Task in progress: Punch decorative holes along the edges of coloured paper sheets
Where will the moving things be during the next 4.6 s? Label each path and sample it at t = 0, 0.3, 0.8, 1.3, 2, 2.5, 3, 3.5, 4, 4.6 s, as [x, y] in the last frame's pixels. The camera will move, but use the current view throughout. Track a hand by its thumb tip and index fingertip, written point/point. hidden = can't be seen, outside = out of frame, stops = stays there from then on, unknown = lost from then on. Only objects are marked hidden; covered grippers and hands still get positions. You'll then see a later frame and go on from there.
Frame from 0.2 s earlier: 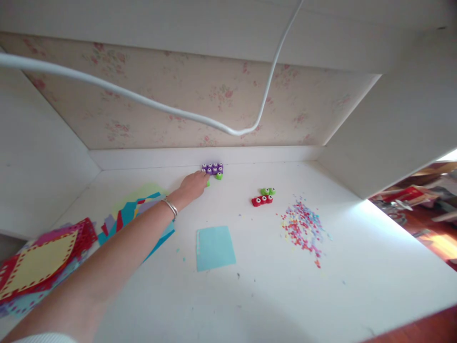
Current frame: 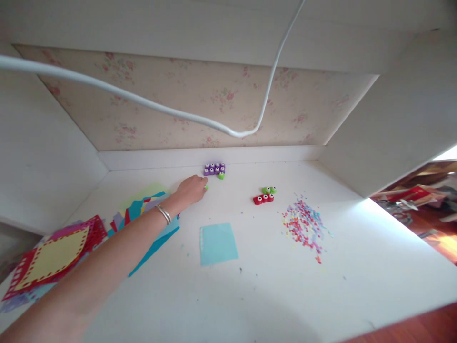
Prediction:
green craft punch: [206, 186] [195, 205] [190, 245] [192, 247] [195, 245] [197, 249] [199, 251] [199, 251] stops
left hand: [207, 190]/[206, 182] [196, 203]/[196, 201] [188, 247]/[192, 241] [187, 253]/[198, 239] [193, 251]/[195, 241] [197, 254]/[201, 242] [196, 256]/[201, 245] [195, 256]/[200, 246] [194, 254]/[199, 247] [191, 251]/[195, 243]

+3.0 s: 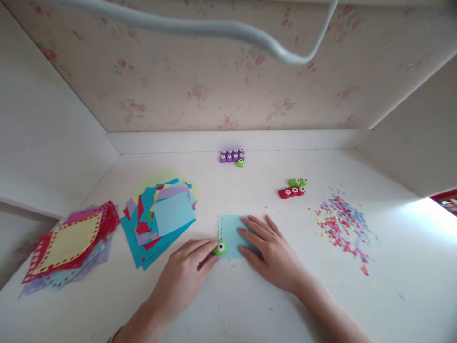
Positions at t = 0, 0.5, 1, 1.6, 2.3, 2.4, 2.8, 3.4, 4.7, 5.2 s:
light blue paper square: [235, 235] [234, 240] [234, 240] [233, 239] [233, 237] [233, 237] [234, 240] [236, 243] [218, 250] [218, 250]
green craft punch: [220, 250] [220, 251] [221, 252] [220, 251] [218, 252] [218, 252] [221, 254] [200, 251] [286, 182] [287, 183]
left hand: [216, 256]/[222, 244] [215, 256]/[221, 245] [215, 254]/[219, 246] [212, 251]/[215, 241] [222, 243]/[221, 247] [222, 240]/[219, 250] [226, 243]/[221, 254] [202, 257]/[203, 244] [207, 253]/[215, 244] [201, 245]/[208, 241]

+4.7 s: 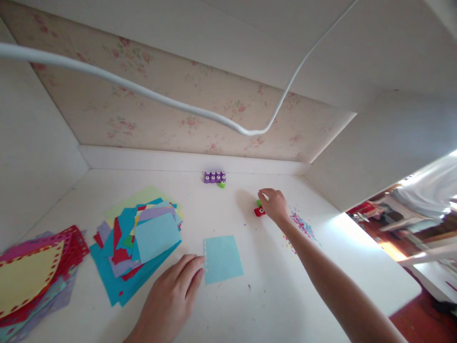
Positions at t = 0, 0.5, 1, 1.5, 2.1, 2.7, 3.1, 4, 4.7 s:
light blue paper square: [223, 258] [223, 258] [223, 258] [230, 253] [230, 247] [230, 247] [230, 251] [221, 245] [220, 246]
green craft punch: [221, 185] [222, 185] [197, 259] [199, 259] [201, 259] [202, 260] [205, 262] [210, 265] [209, 265]
left hand: [201, 272]/[208, 262] [194, 265]/[201, 260] [197, 266]/[194, 246] [198, 264]/[202, 252] [198, 266]/[201, 253] [198, 266]/[202, 252] [205, 272]/[205, 253] [204, 268]/[210, 261] [206, 272]/[205, 255]
right hand: [261, 193]/[257, 192] [220, 188]/[218, 185] [200, 271]/[190, 245] [236, 255]/[233, 242] [234, 252]/[232, 237] [234, 253]/[233, 238] [232, 261]/[230, 239] [231, 262]/[225, 246] [231, 263]/[225, 246]

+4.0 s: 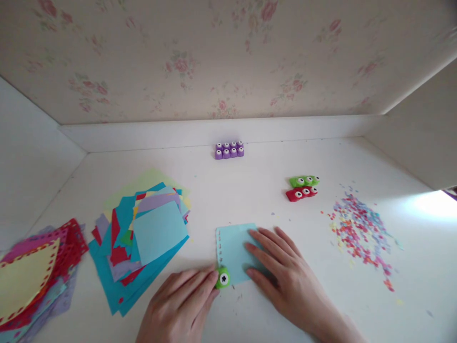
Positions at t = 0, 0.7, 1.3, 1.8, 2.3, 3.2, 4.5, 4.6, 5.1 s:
light blue paper square: [238, 253] [237, 252] [238, 255] [240, 266] [245, 273] [237, 299] stops
green craft punch: [223, 277] [222, 276] [219, 276] [223, 280] [191, 285] [296, 182] [287, 183] stops
purple craft punch: [241, 152] [241, 152] [241, 152] [241, 152] [241, 152] [241, 152] [241, 152] [241, 152] [246, 164]
left hand: [213, 288]/[222, 275] [217, 291]/[215, 265] [224, 277]/[222, 265] [225, 274]/[221, 288] [192, 309]/[193, 283] [210, 303]/[216, 284] [212, 297]/[222, 289] [209, 294]/[219, 289] [194, 284]/[203, 275]
right hand: [253, 270]/[245, 249] [254, 271]/[245, 247] [253, 271]/[245, 249] [252, 276]/[245, 251] [254, 278]/[248, 253] [299, 181]/[294, 180] [260, 188]/[252, 182] [247, 173]/[244, 160] [244, 169]/[238, 166]

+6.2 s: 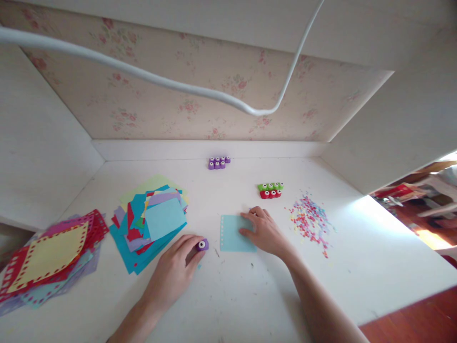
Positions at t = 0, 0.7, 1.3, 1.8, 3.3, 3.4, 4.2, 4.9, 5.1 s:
light blue paper square: [236, 233] [233, 228] [228, 234] [227, 248] [225, 250] [225, 250] [224, 251] [225, 256] [224, 256]
purple craft punch: [203, 245] [201, 241] [202, 241] [204, 243] [206, 243] [206, 243] [208, 241] [206, 244] [191, 244]
left hand: [202, 250]/[205, 241] [202, 247]/[201, 237] [203, 247]/[202, 238] [204, 249]/[204, 236] [204, 250]/[205, 238] [204, 250]/[205, 238] [207, 239]/[207, 237] [206, 236]/[206, 245] [191, 241]/[194, 242]
right hand: [242, 230]/[239, 217] [242, 228]/[242, 218] [236, 235]/[234, 229] [236, 243]/[231, 227] [229, 251]/[223, 239] [229, 251]/[223, 238] [229, 252]/[223, 239] stops

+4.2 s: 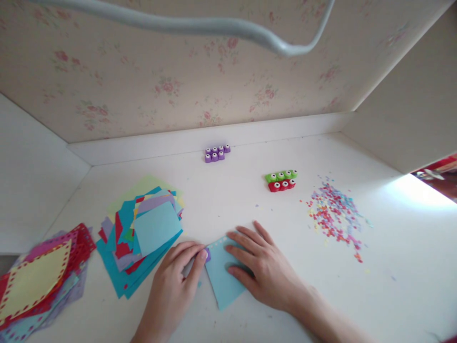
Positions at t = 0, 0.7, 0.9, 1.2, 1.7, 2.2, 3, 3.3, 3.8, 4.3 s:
purple craft punch: [206, 255] [203, 258] [186, 259] [184, 261] [221, 274] [291, 162] [288, 167] stops
purple craft punch: [221, 156] [221, 156] [221, 156] [221, 156] [221, 156] [221, 156] [221, 156] [221, 156] [216, 187] [202, 257]
left hand: [203, 254]/[205, 249] [201, 253]/[204, 261] [183, 260]/[190, 257] [186, 270]/[186, 257] [218, 286]/[214, 258] [207, 282]/[211, 269] [200, 287]/[212, 285] [211, 305]/[220, 302] [203, 289]/[214, 285] [200, 271]/[197, 247]
right hand: [232, 270]/[224, 252] [233, 274]/[225, 255] [233, 274]/[225, 255] [233, 273]/[225, 253] [229, 289]/[214, 275] [295, 162]/[295, 161] [268, 153]/[264, 153] [221, 159]/[217, 153] [211, 189]/[212, 178] [212, 266]/[207, 230]

